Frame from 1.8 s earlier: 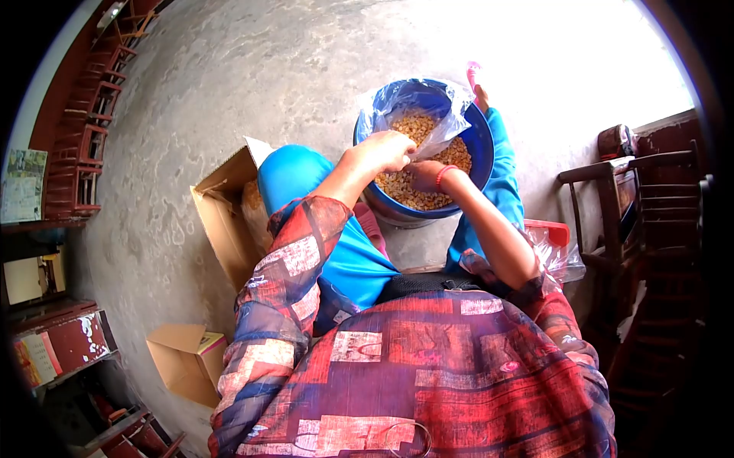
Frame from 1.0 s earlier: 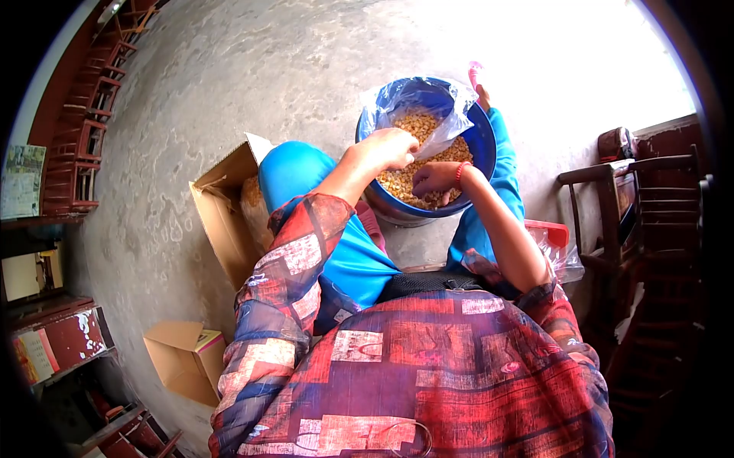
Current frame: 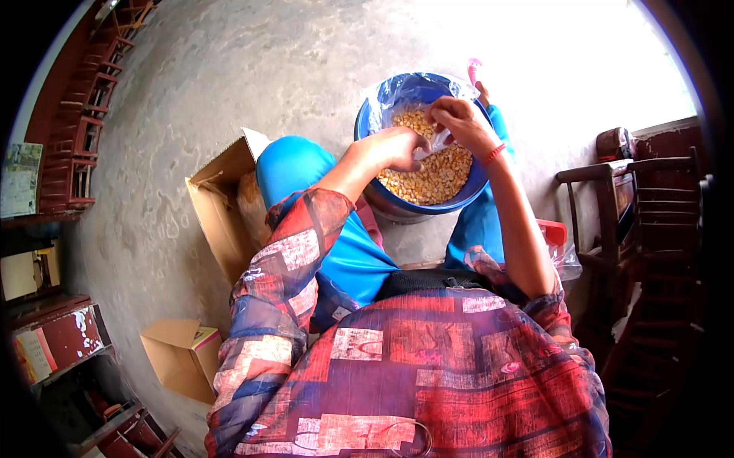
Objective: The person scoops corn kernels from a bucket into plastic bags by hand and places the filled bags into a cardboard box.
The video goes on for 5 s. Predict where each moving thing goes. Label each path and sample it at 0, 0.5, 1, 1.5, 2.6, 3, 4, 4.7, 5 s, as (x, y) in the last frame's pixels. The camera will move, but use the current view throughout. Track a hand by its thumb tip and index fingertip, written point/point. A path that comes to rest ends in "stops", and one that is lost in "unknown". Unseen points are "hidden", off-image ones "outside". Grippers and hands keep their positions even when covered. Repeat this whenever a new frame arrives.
left hand: (419, 168)/(426, 152) (415, 170)/(420, 150) (413, 166)/(417, 151) (416, 149)/(423, 144) (418, 174)/(434, 156) (408, 165)/(423, 153) (404, 160)/(416, 154) (408, 165)/(423, 153) (401, 117)/(403, 111)
right hand: (434, 112)/(428, 117) (433, 175)/(432, 168) (399, 192)/(401, 191) (421, 159)/(417, 162) (434, 105)/(433, 113) (431, 183)/(429, 178) (421, 170)/(420, 176) (446, 105)/(438, 106) (482, 118)/(477, 115)

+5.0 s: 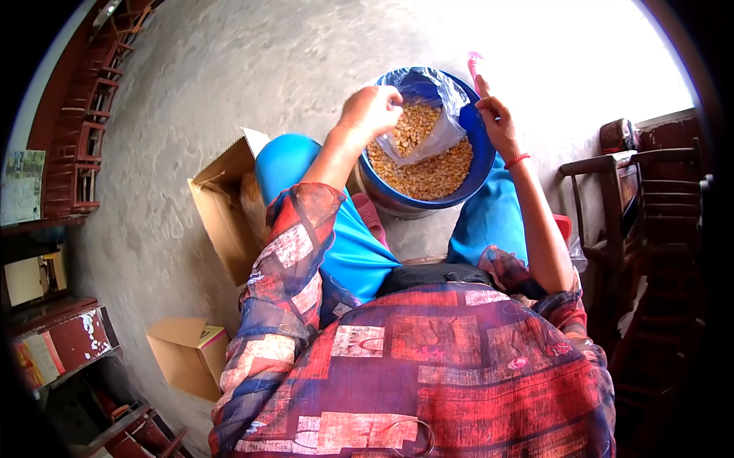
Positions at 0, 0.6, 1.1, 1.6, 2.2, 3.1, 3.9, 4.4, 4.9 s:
clear plastic bag of corn kernels: (419, 118) (416, 120) (416, 115) (412, 103) (420, 102) (420, 119) (425, 123) (438, 125) (422, 124)
left hand: (399, 112)/(401, 106) (371, 88)/(358, 80) (369, 81)/(361, 91) (339, 42)/(357, 42) (334, 43)/(358, 39) (385, 87)/(374, 97) (387, 82)/(397, 72) (401, 98)/(418, 85) (409, 77)/(418, 74)
right hand: (481, 111)/(476, 108) (477, 123)/(473, 119) (449, 124)/(458, 120) (499, 113)/(496, 117) (499, 118)/(490, 76) (483, 118)/(478, 80) (488, 136)/(489, 85) (491, 141)/(497, 98) (439, 119)/(439, 78)

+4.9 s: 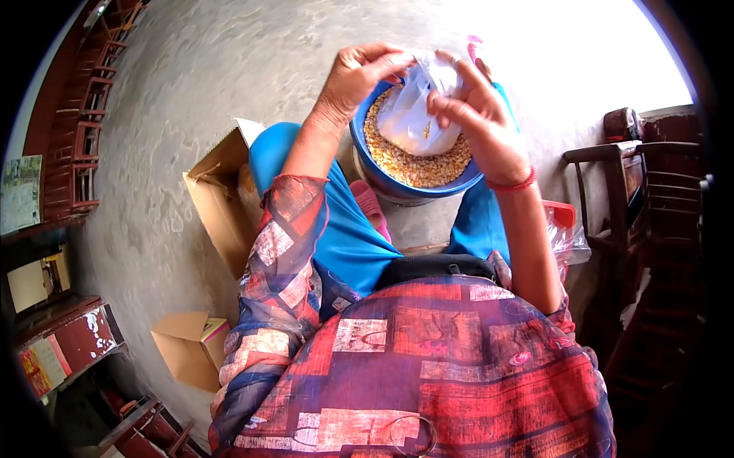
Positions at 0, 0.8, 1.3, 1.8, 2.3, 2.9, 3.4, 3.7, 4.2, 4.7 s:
clear plastic bag of corn kernels: (420, 109) (429, 90) (429, 105) (440, 111) (427, 104) (415, 106) (426, 99) (423, 123) (410, 117) (420, 120)
left hand: (404, 60)/(414, 56) (403, 124)/(403, 74) (424, 130)/(426, 85) (423, 131)/(418, 75) (429, 83)/(431, 91) (427, 89)/(432, 83) (417, 131)/(427, 89) (406, 153)/(420, 111) (434, 151)/(433, 110) (430, 107)/(431, 104)
right hand: (437, 104)/(437, 60) (489, 46)/(459, 14) (454, 86)/(419, 43) (488, 76)/(468, 50) (465, 79)/(455, 43) (388, 126)/(392, 113) (433, 93)/(428, 81) (430, 126)/(423, 111) (421, 101)/(405, 82) (445, 125)/(455, 87)

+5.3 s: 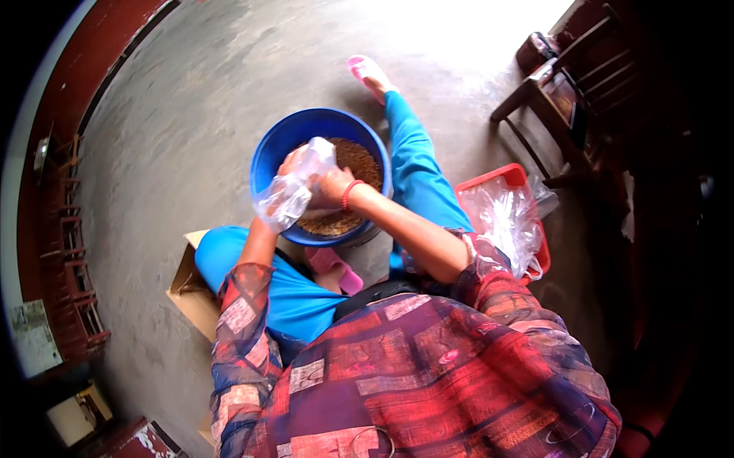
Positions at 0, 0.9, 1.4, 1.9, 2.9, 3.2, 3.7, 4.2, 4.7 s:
clear plastic bag of corn kernels: (304, 187) (309, 177) (299, 172) (293, 178) (312, 186) (268, 192) (157, 287) (248, 311) (241, 314)
left hand: (319, 172)/(319, 149) (316, 176)/(310, 152) (300, 146)/(313, 144) (289, 140)/(300, 154) (315, 160)/(313, 165) (251, 132)/(269, 152) (100, 284)/(117, 281) (228, 308)/(234, 308) (216, 318)/(215, 315)
right hand: (308, 210)/(310, 179) (271, 200)/(267, 196) (337, 141)/(325, 113) (354, 145)/(339, 114) (351, 144)/(338, 117) (352, 144)/(332, 114) stops

